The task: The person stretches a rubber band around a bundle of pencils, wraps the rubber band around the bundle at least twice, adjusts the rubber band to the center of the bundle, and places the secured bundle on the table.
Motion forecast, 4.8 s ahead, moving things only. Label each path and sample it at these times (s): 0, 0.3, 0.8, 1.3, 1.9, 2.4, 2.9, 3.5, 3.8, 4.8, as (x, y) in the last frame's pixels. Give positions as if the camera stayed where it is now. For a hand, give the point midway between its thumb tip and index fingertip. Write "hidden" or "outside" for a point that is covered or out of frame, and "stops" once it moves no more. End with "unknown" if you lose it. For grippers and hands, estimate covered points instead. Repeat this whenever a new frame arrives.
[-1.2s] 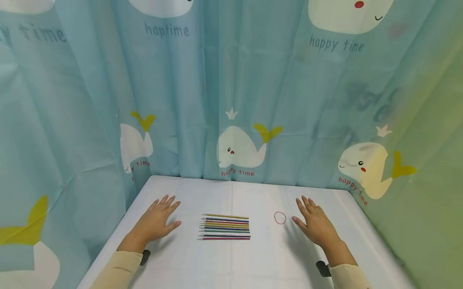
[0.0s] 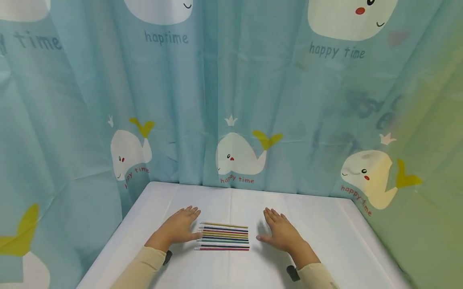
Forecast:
left hand: (199, 224) (205, 231) (207, 235) (210, 237) (211, 242) (210, 245) (211, 245) (211, 245) (210, 246) (220, 244)
right hand: (260, 225) (253, 228) (241, 235) (234, 236) (233, 238) (234, 246) (234, 245) (234, 247) (236, 249) (240, 243)

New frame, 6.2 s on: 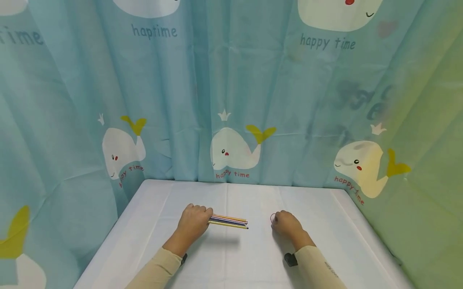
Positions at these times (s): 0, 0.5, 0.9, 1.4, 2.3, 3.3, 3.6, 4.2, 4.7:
bundle of colored pencils: (218, 220) (218, 222) (218, 223) (218, 223) (221, 221) (228, 212) (227, 213) (229, 215) (228, 209)
red rubber band: (274, 218) (271, 216) (272, 214) (268, 217) (246, 221) (234, 221) (227, 223) (234, 225) (237, 221)
right hand: (275, 224) (272, 217) (274, 208) (263, 211) (241, 225) (224, 238) (218, 239) (232, 225) (239, 221)

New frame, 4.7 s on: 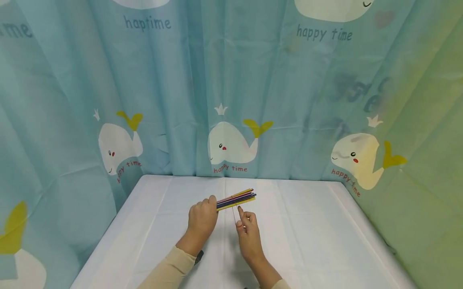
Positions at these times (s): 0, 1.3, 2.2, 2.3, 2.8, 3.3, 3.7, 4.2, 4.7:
bundle of colored pencils: (226, 203) (225, 218) (220, 220) (221, 219) (224, 218) (226, 215) (226, 211) (224, 214) (222, 217)
red rubber band: (234, 214) (241, 216) (236, 222) (237, 223) (236, 215) (241, 210) (250, 210) (244, 213) (244, 218)
left hand: (212, 206) (216, 214) (213, 217) (213, 216) (214, 226) (215, 222) (216, 211) stops
right hand: (237, 215) (242, 212) (237, 229) (234, 236) (237, 229) (257, 213) (258, 209) (252, 210) (250, 211)

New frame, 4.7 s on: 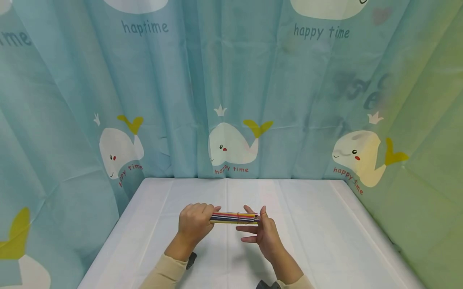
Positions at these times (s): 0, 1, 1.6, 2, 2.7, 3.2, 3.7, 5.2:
bundle of colored pencils: (223, 218) (223, 221) (224, 226) (225, 227) (223, 224) (230, 219) stops
red rubber band: (245, 218) (240, 223) (243, 229) (244, 229) (240, 228) (245, 219) hidden (239, 223)
left hand: (213, 212) (213, 216) (213, 215) (215, 217) (215, 216) (221, 221) (223, 215) (215, 218)
right hand: (251, 212) (248, 215) (243, 227) (242, 226) (250, 214) (246, 223) (234, 227) (248, 225)

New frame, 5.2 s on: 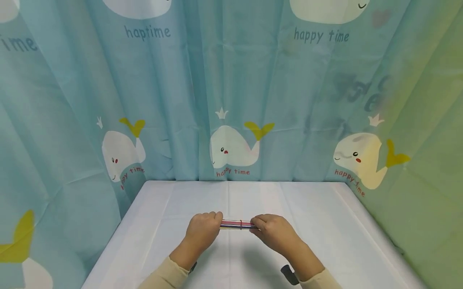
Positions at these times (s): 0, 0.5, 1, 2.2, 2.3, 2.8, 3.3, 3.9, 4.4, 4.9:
red rubber band: (241, 225) (238, 223) (235, 222) hidden hidden (230, 225) (233, 224) (236, 224) (236, 226) (238, 229)
left hand: (217, 221) (228, 225) (217, 220) (220, 223) (222, 225) (216, 221) (226, 228) (227, 227) (226, 229) (224, 231)
right hand: (250, 227) (242, 232) (246, 224) (237, 228) (232, 229) (242, 229) (245, 228) (249, 224) (252, 232) (253, 234)

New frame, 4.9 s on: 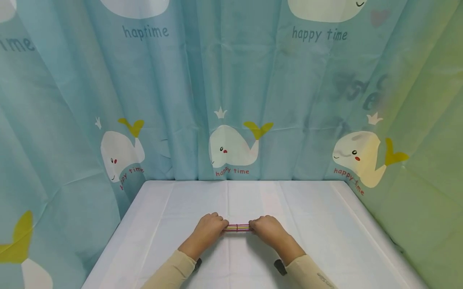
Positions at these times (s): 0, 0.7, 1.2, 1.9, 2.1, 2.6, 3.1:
left hand: (224, 230) (223, 234) (224, 228) (219, 208) (221, 208) (220, 209) (216, 210)
right hand: (253, 233) (253, 233) (254, 225) (266, 210) (262, 209) (262, 209) (268, 211)

